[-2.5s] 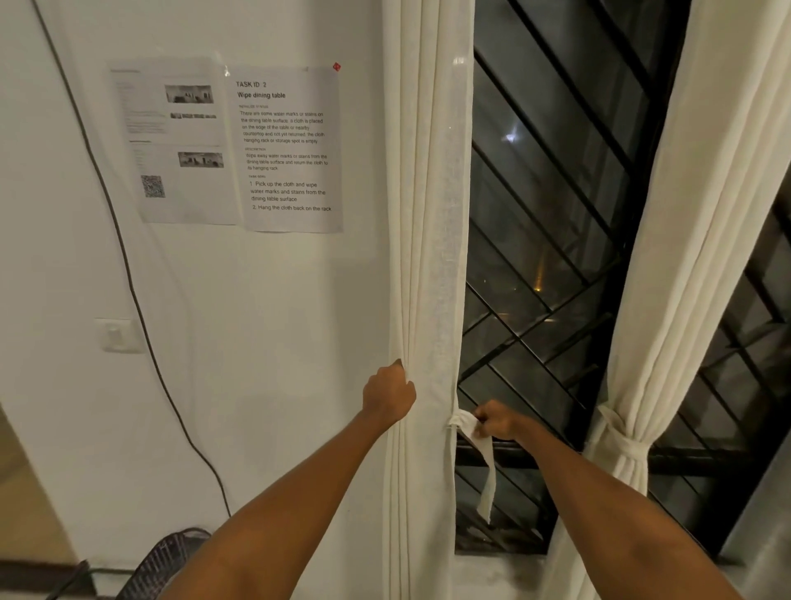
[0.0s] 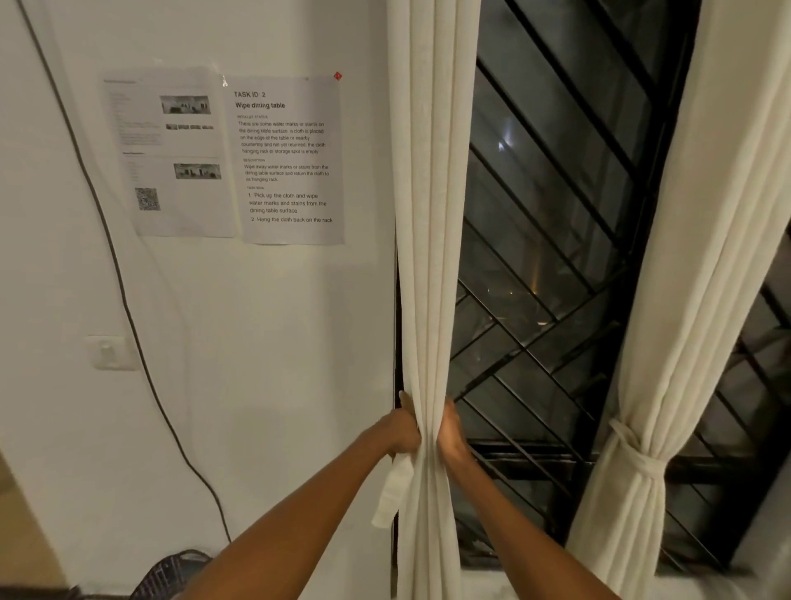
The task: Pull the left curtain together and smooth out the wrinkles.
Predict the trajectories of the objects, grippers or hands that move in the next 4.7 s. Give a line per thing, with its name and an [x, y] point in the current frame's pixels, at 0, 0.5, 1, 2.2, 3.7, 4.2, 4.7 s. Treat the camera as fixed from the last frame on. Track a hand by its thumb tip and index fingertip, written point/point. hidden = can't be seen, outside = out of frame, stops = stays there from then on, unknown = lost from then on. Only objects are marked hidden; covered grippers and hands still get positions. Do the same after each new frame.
cream pleated curtain: [430, 303] [426, 303] [425, 304] [410, 306] [434, 278] [439, 282] [432, 304]
cream fabric tieback strap: [399, 476] [420, 445] [428, 441] [428, 431] [413, 384] [408, 397] [429, 449]
left hand: [421, 454]/[413, 430] [460, 400]/[430, 409] [432, 421]/[421, 415] [401, 414]/[400, 400] [443, 439]/[443, 412] [379, 474]/[379, 472] [418, 419]/[425, 427]
right hand: [436, 395]/[423, 396] [427, 408]/[422, 409] [416, 482]/[429, 464] [468, 428]/[468, 424] [417, 372]/[413, 376] unknown

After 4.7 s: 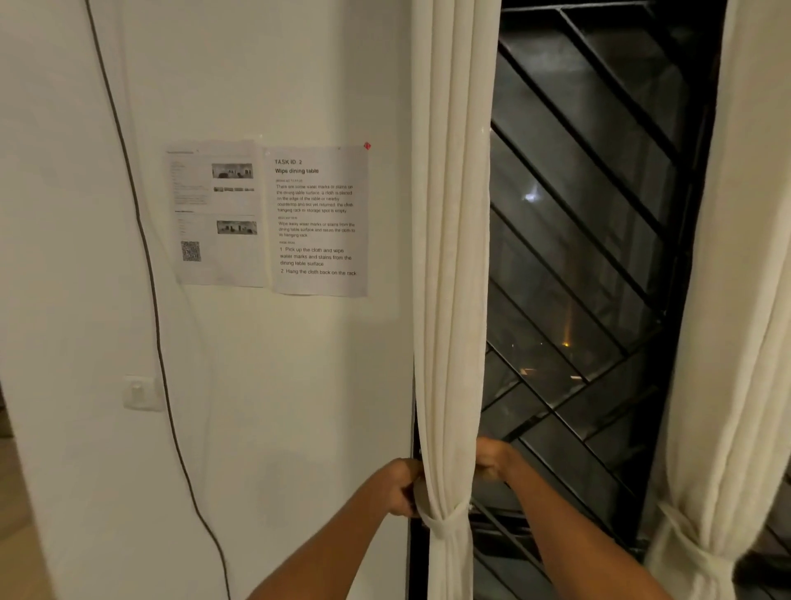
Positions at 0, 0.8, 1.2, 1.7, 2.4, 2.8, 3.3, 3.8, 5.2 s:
cream pleated curtain: [451, 359] [444, 358] [445, 362] [452, 379] [449, 375] [448, 370] [452, 358] [454, 355] [459, 354]
left hand: [435, 484]/[442, 493] [448, 497]/[442, 503] [441, 508]/[436, 510] [434, 505]/[429, 504] [426, 541]/[414, 535] [421, 484]/[427, 480] [434, 448]/[436, 448] [454, 447]/[453, 452] [451, 234]/[455, 210]
right hand: [437, 455]/[433, 463] [435, 469]/[430, 466] [438, 471]/[433, 476] [452, 486]/[450, 486] [459, 513]/[446, 505] [452, 533]/[440, 485] [476, 456]/[472, 453] [458, 466]/[443, 464] [472, 284]/[463, 264]

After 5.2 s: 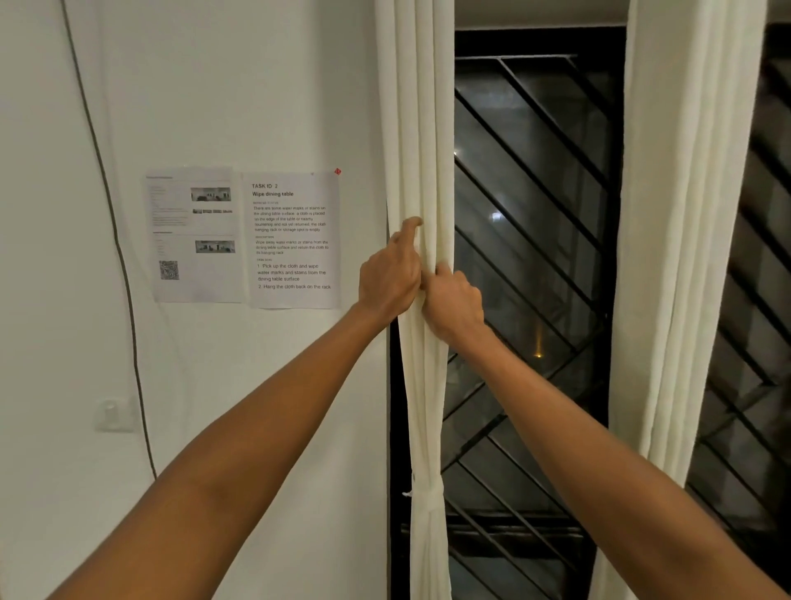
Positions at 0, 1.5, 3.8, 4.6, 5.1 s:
cream pleated curtain: [424, 353] [414, 366] [424, 289] outside outside
left hand: [413, 248]/[415, 227] [432, 344]/[412, 329] [470, 384]/[457, 382] outside/[707, 209] outside/[702, 239]
right hand: [433, 291]/[425, 274] [434, 430]/[428, 396] [544, 384]/[529, 394] outside outside

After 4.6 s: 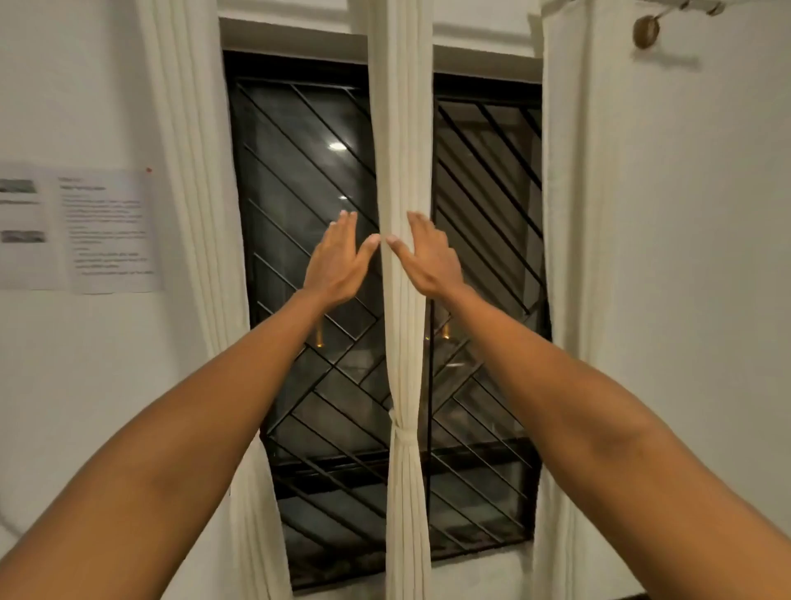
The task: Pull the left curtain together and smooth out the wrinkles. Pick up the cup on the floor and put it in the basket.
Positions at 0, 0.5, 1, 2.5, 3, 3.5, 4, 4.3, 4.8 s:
left hand: [377, 234]/[350, 214] [393, 253]/[362, 232] [384, 358]/[368, 354] outside outside outside outside outside outside
right hand: [390, 235]/[411, 214] [457, 258]/[470, 230] [431, 348]/[430, 344] outside outside outside outside outside [4, 599]/outside

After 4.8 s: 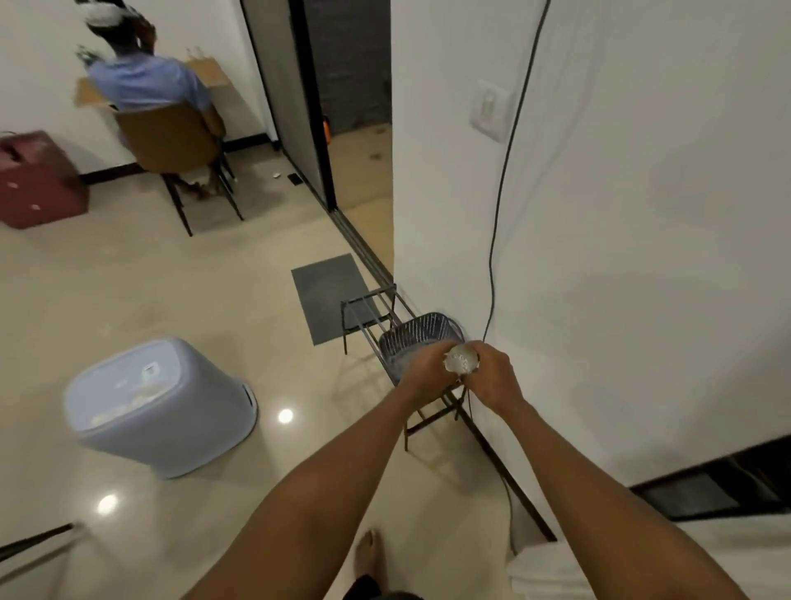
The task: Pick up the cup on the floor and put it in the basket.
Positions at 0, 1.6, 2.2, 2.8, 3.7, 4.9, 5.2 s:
small clear glass cup: [461, 360] [399, 352] hidden hidden hidden hidden hidden
left hand: [459, 376]/[460, 356] [400, 350]/[404, 351] [418, 324]/[411, 327] [529, 198]/[527, 138] unknown
right hand: [462, 377]/[461, 354] [398, 346]/[396, 354] [414, 323]/[415, 323] [575, 187]/[631, 147] unknown

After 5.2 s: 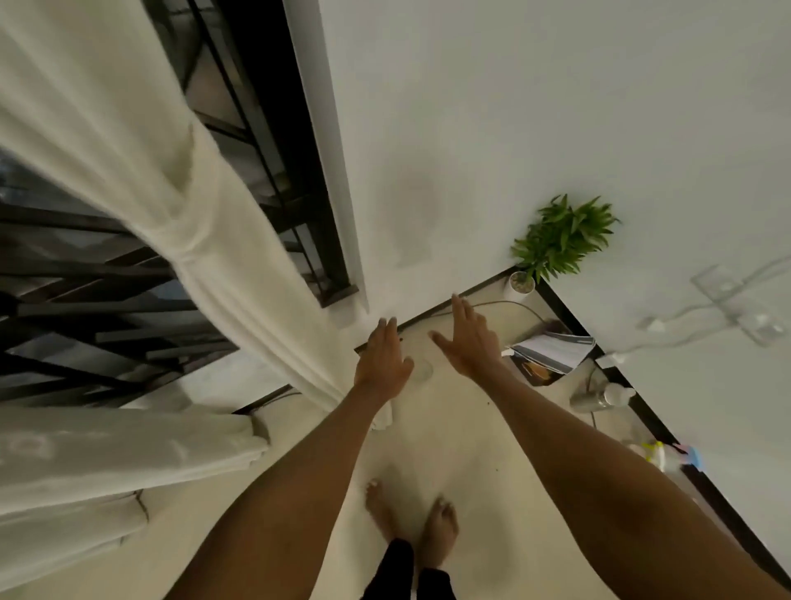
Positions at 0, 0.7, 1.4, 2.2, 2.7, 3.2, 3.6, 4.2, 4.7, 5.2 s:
wide clear glass cup: [420, 370] [420, 370] [423, 368] [460, 257] [294, 142] hidden hidden hidden hidden outside
left hand: [408, 357]/[389, 318] [418, 388]/[406, 361] [423, 378]/[417, 364] [463, 287]/[456, 243] [308, 272]/[248, 128] unknown
right hand: [432, 333]/[459, 296] [431, 386]/[442, 356] [424, 382]/[426, 363] [453, 283]/[461, 242] [290, 303]/[273, 66] unknown

